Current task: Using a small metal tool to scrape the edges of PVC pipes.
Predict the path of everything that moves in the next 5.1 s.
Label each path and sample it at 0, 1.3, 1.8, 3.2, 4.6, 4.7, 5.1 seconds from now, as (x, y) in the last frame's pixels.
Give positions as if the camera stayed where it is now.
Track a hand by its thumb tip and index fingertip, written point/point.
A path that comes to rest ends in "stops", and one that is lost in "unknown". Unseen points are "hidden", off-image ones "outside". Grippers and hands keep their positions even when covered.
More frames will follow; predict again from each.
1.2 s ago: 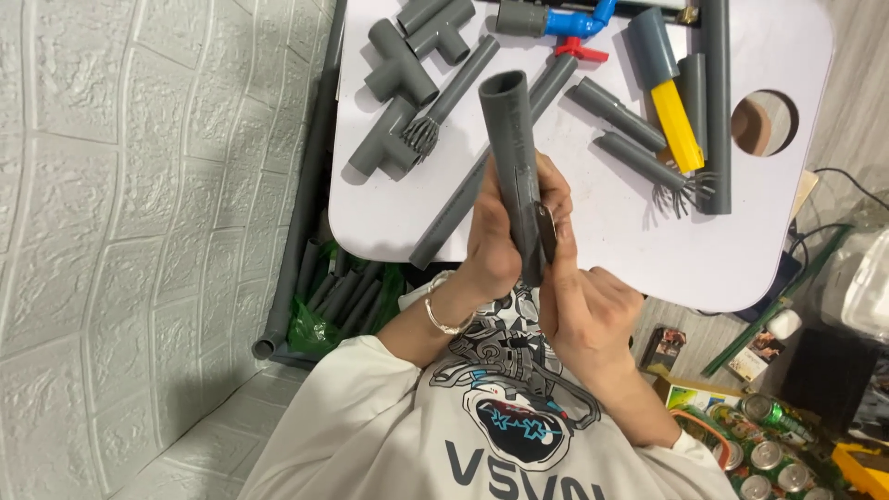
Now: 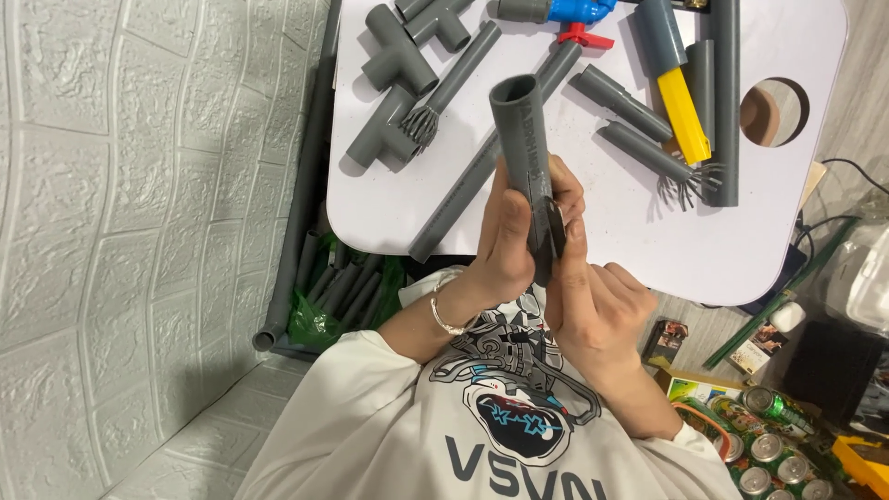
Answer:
small dark metal scraping blade: (556, 229) (553, 223) (551, 225) (552, 223) (551, 220) (557, 208) (555, 218)
right hand: (568, 260)/(569, 217) (567, 256)/(571, 213) (567, 257)/(565, 216) (567, 255)/(565, 212) (572, 253)/(575, 209) (575, 249)/(585, 204) (572, 249)/(577, 207)

